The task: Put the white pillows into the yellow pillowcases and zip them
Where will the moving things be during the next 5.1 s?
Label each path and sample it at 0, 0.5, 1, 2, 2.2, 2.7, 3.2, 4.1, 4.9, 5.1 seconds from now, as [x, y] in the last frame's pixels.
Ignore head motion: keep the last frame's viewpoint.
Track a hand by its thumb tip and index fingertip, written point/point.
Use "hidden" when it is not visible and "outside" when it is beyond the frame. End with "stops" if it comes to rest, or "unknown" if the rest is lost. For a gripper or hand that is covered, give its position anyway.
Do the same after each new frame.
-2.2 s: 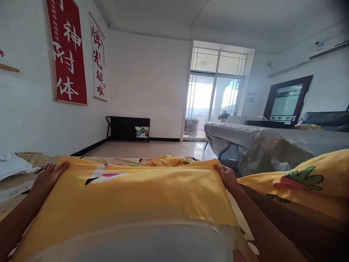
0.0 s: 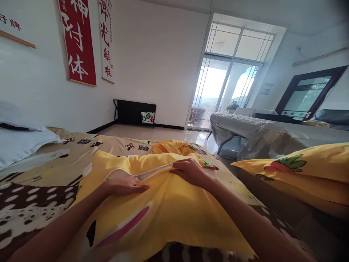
yellow rabbit-print pillowcase: [150, 205] [147, 205] [149, 205] [150, 200] [148, 191] [144, 186] [143, 186] [139, 186] stops
white pillow: [146, 175] [148, 175] [151, 174] [159, 169] [158, 170] [148, 172] [152, 170] stops
left hand: [148, 189]/[138, 198] [116, 184]/[110, 190] [103, 183]/[98, 189] [103, 170]/[95, 176] [101, 171]/[93, 177] [99, 174]/[89, 177] [100, 174]/[90, 179] [96, 182]/[94, 187] [92, 180]/[86, 185] [94, 178]/[86, 184]
right hand: [169, 173]/[175, 178] [177, 190]/[178, 191] [188, 206]/[183, 188] [107, 175]/[107, 180] [103, 174]/[99, 178] [90, 199]/[92, 200] [103, 176]/[101, 180] [101, 182]/[101, 190] [100, 183]/[100, 187] [99, 182]/[97, 187]

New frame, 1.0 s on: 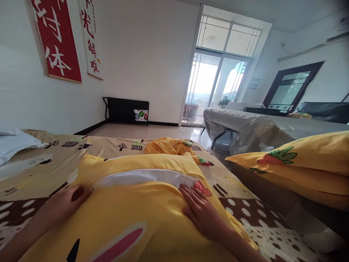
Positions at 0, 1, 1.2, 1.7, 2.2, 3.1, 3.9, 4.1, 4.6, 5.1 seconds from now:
yellow rabbit-print pillowcase: [143, 213] [144, 206] [141, 196] [137, 192] [136, 192] [131, 193] [132, 193] [132, 195] stops
white pillow: [145, 177] [154, 171] [152, 172] [141, 176] [145, 173] stops
left hand: [90, 192]/[84, 199] [89, 177]/[79, 185] [86, 179]/[77, 186] [84, 182]/[72, 187] [85, 182]/[72, 189] [81, 192]/[78, 198] [75, 190]/[68, 198] [77, 188]/[68, 196] [75, 189]/[68, 196] [72, 188]/[66, 194]
right hand: [185, 210]/[179, 190] [93, 184]/[93, 189] [88, 183]/[84, 187] [71, 214]/[75, 215] [89, 185]/[87, 189] [86, 192]/[87, 201] [85, 193]/[86, 197] [84, 191]/[82, 197] [83, 191]/[85, 195] [81, 189]/[83, 195]

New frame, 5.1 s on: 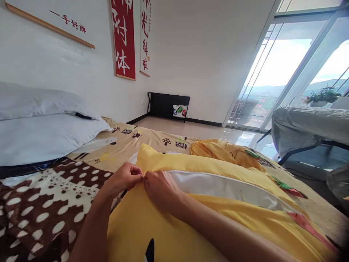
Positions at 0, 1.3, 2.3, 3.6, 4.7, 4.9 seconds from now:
yellow rabbit-print pillowcase: [203, 211] [205, 212] [205, 216] [202, 219] [217, 230] [215, 229]
white pillow: [218, 186] [218, 186] [220, 189] [230, 190] [261, 199] [261, 199]
left hand: [144, 178]/[139, 183] [145, 183]/[138, 188] [151, 177]/[148, 185] [153, 181]/[153, 178] [181, 197]/[183, 200] [185, 200]/[191, 202]
right hand: [149, 181]/[149, 186] [150, 185]/[149, 186] [152, 174]/[152, 179] [171, 182]/[169, 184] [189, 189]/[190, 193] [189, 187]/[188, 193]

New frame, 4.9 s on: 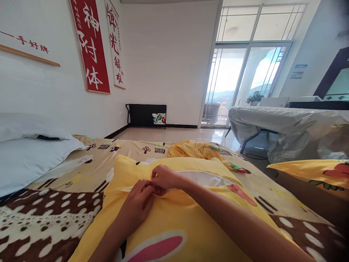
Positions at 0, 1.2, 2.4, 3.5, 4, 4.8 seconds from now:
yellow rabbit-print pillowcase: [174, 211] [178, 213] [183, 213] [179, 221] [175, 215] [184, 214]
left hand: [151, 195]/[157, 196] [147, 187]/[150, 187] [158, 192]/[147, 190] [195, 188]/[196, 187] [210, 187]/[210, 185] [238, 198]/[247, 199]
right hand: [155, 184]/[155, 189] [152, 184]/[151, 186] [207, 186]/[206, 191] [222, 185]/[220, 187] [241, 184]/[243, 190] [244, 187]/[248, 191]

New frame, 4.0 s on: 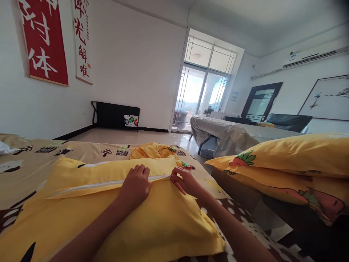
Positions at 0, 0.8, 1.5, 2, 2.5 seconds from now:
yellow rabbit-print pillowcase: [109, 211] [122, 209] [122, 210] [123, 207] [119, 209]
left hand: [148, 180]/[149, 179] [170, 187]/[178, 187] [169, 194]/[177, 196] [119, 179]/[122, 176] unknown
right hand: [173, 175]/[174, 179] [178, 178]/[180, 181] [180, 185]/[180, 188] [179, 179]/[183, 180] [170, 179]/[170, 176]

